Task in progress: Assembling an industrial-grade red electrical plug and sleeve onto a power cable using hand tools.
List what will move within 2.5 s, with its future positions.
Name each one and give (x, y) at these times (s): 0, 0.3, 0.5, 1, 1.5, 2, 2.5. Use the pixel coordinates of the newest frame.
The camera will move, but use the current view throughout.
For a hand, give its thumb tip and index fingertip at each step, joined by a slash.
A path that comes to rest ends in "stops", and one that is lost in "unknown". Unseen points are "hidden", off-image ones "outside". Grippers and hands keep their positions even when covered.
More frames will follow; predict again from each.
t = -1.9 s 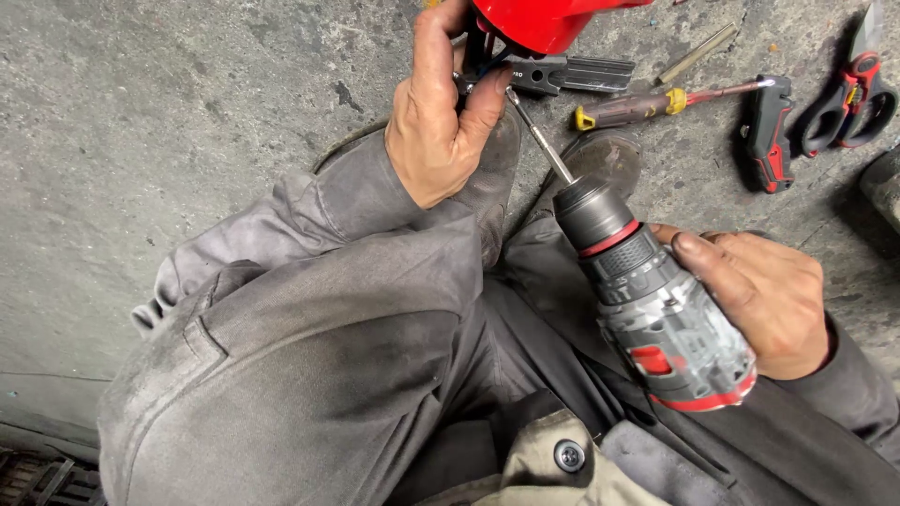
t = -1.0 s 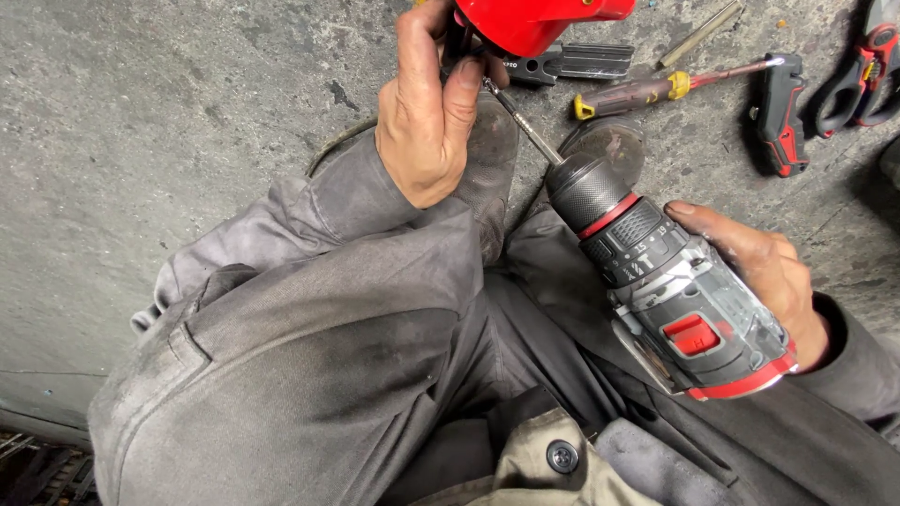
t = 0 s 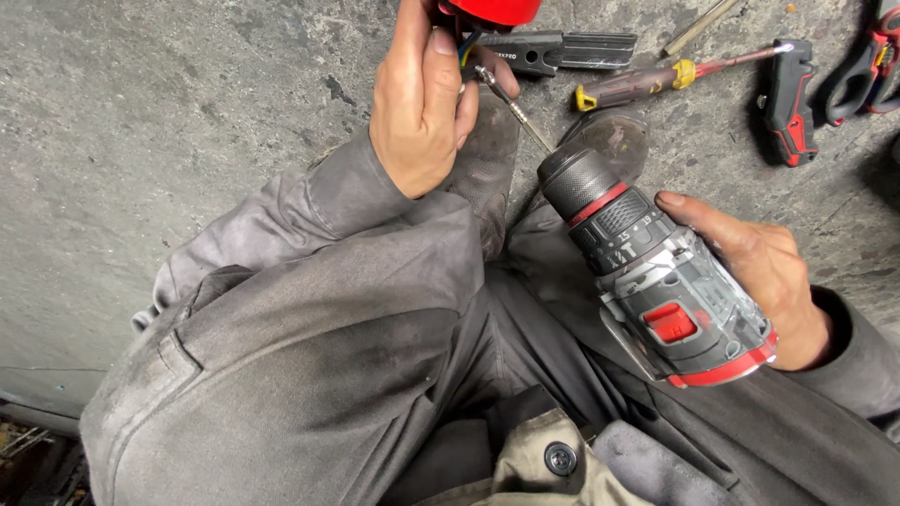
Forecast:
grey and red cordless drill: (652, 274) (689, 273) (699, 268) (683, 275) (666, 265) (649, 266) (657, 262)
red industrial plug: (489, 10) (491, 18) (498, 21) (513, 29) (494, 24) (491, 28) (500, 31)
left hand: (442, 32)/outside (441, 38)/outside (444, 37)/outside (446, 40)/outside (430, 36)/(461, 9) (436, 47)/outside (445, 42)/outside
right hand: (658, 284)/(683, 203) (662, 285)/(702, 199) (672, 271)/(710, 195) (658, 296)/(704, 197) (651, 273)/(682, 193) (642, 264)/(672, 196) (643, 259)/(673, 187)

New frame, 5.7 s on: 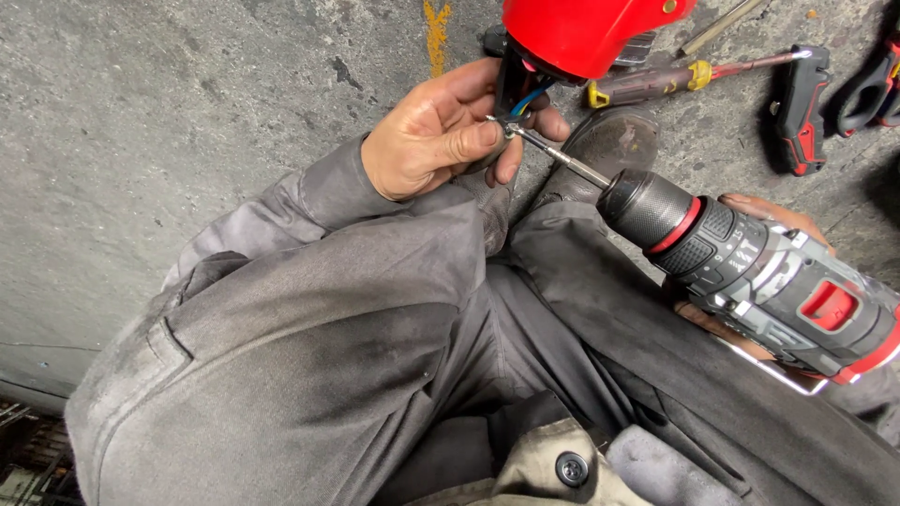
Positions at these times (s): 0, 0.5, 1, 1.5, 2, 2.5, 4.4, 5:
grey and red cordless drill: hidden hidden (719, 303) (693, 303) (682, 296) (680, 280) hidden hidden
red industrial plug: (574, 31) (571, 31) (596, 38) (599, 54) (572, 48) (585, 35) outside outside
grey power cable: hidden hidden (479, 159) (467, 169) (467, 174) (482, 146) (414, 176) (428, 82)
left hand: (491, 133)/(538, 76) (499, 133)/(537, 76) (506, 116)/(541, 96) (501, 125)/(534, 118) (496, 129)/(520, 117) (497, 79)/(521, 118) (446, 6)/(519, 53) outside

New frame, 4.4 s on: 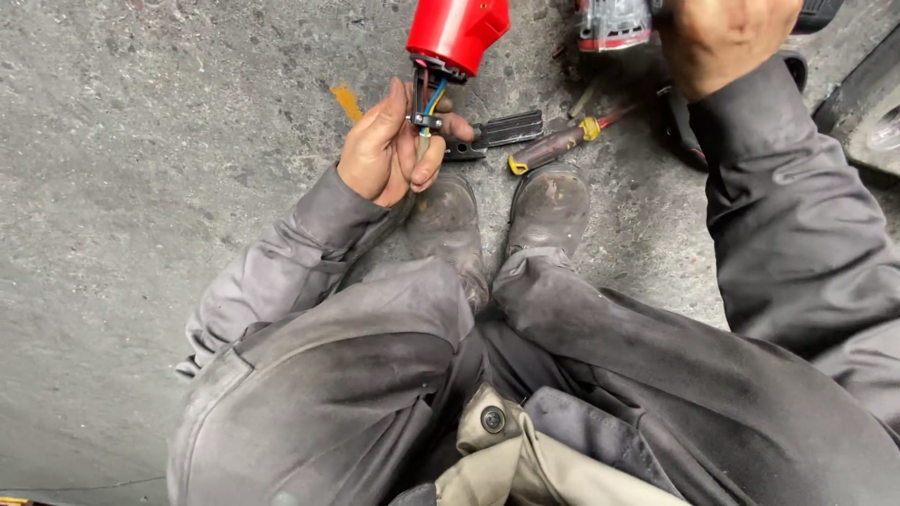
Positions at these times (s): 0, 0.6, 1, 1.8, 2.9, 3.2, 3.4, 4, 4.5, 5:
red industrial plug: (454, 31) outside (523, 10) (523, 10) (523, 10) (523, 10) (523, 10) (523, 10) hidden hidden
grey power cable: (405, 208) (401, 147) (490, 96) stops
white ribbed plug sleeve: hidden hidden outside (568, 122) (515, 91) (456, 137) (435, 186) (404, 270) (449, 203) (509, 167)
left hand: (388, 83)/(444, 100) (428, 28)/(444, 38) (523, 78)/(531, 25) (467, 453)/(515, 443) (467, 494)/(440, 455) outside/(404, 490) (365, 310)/(359, 303) (438, 283)/(379, 245) (472, 242)/(432, 175) (502, 210)/(489, 102)

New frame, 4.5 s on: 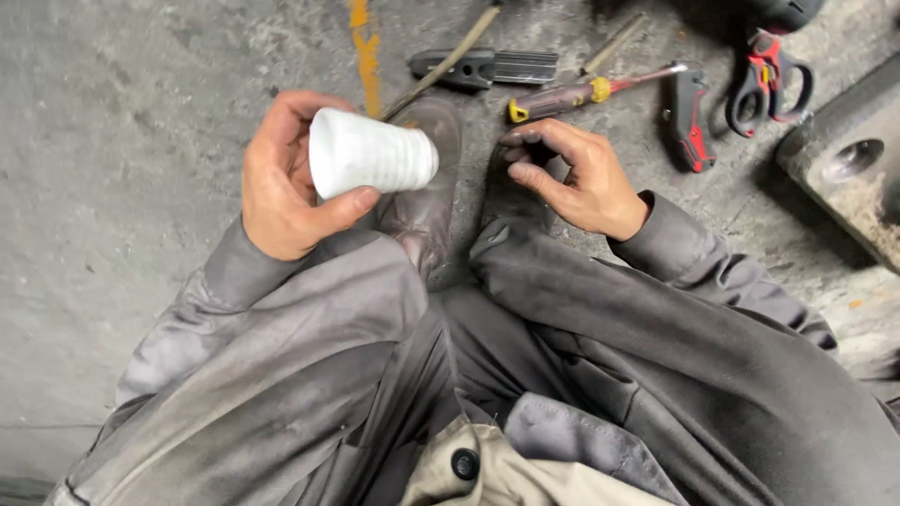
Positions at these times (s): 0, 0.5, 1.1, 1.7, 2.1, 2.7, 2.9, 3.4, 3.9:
white ribbed plug sleeve: (368, 155) (443, 129) (462, 105) (470, 132) (464, 130) (463, 149) (464, 161) (465, 167) (462, 173)
black and red utility knife: (689, 119) (689, 119) (731, 74) (648, 173) (629, 176) (600, 186) (568, 179) (531, 180) (520, 186)
left hand: (388, 205)/(352, 116) (428, 175)/(435, 48) (477, 152)/(481, 74) (479, 177)/(502, 103) (477, 174)/(488, 109) (488, 203)/(483, 118) (480, 202)/(482, 140) (482, 199)/(479, 144) (476, 199)/(476, 147)
right hand: (518, 172)/(515, 139) (614, 106)/(638, 66) (696, 107)/(744, 79) (657, 195)/(637, 180) (643, 176)/(609, 176) (591, 206)/(569, 177) (556, 203)/(542, 161) (532, 206)/(518, 154) (530, 211)/(512, 154)

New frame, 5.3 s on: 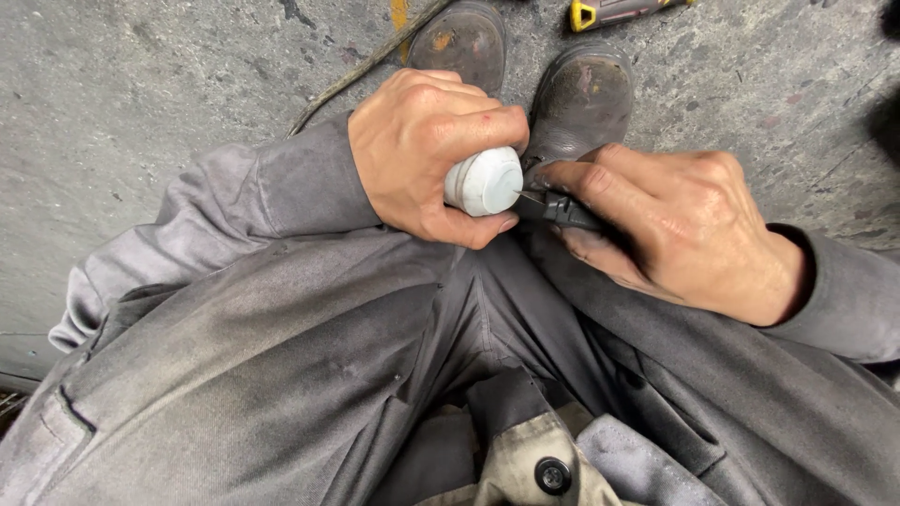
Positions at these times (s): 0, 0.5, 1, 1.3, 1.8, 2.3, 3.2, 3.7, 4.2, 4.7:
grey power cable: (366, 65) (366, 65) (366, 65) (366, 65) (366, 65) outside hidden outside outside outside
white ribbed plug sleeve: (484, 180) (378, 133) (225, 236) (245, 219) (215, 207) (103, 86) hidden hidden hidden hidden
black and red utility knife: (562, 211) (569, 205) (485, 256) (460, 244) (457, 260) (446, 178) hidden hidden hidden outside
left hand: (497, 219)/(500, 151) (413, 179)/(393, 119) (239, 226)/(211, 226) (268, 211)/(239, 210) (172, 197)/(179, 184) (18, 74)/(43, 54) unknown
right hand: (567, 236)/(552, 175) (536, 231)/(530, 179) (465, 278)/(457, 238) (446, 272)/(443, 232) (434, 284)/(435, 249) (436, 229)/(441, 174) unknown

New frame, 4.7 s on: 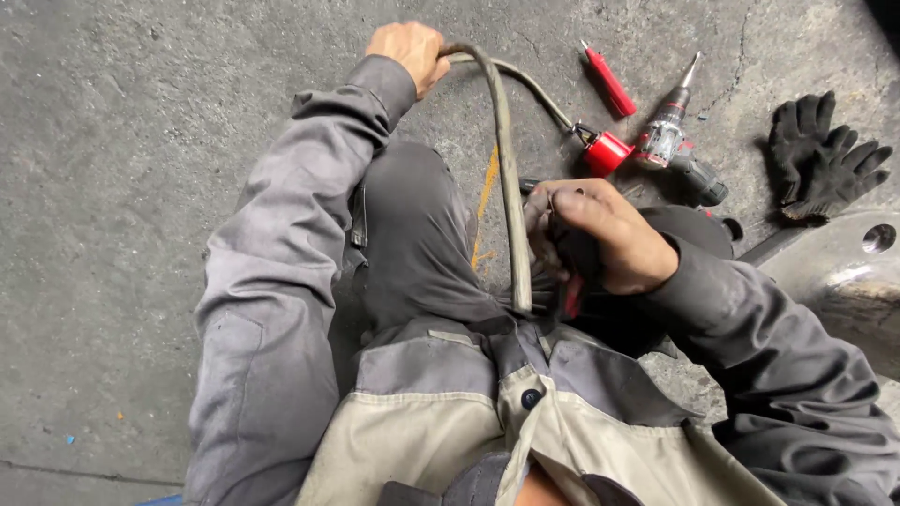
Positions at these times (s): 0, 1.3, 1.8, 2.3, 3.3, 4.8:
grey power cable: (495, 91) (585, 185) (587, 200) (598, 234) hidden hidden
white ribbed plug sleeve: hidden (422, 215) (430, 215) (431, 217) (430, 249) (451, 264)
black and red utility knife: (574, 256) (568, 210) (550, 222) (537, 260) hidden (510, 284)
left hand: (448, 63)/(431, 58) (478, 228)/(435, 158) (482, 220)/(443, 165) (474, 215)/(446, 172) (463, 262)/(451, 218) (475, 288)/(468, 216)
right hand: (557, 218)/(534, 221) (517, 202)/(552, 163) (501, 209)/(526, 179) (495, 230)/(489, 202) unknown

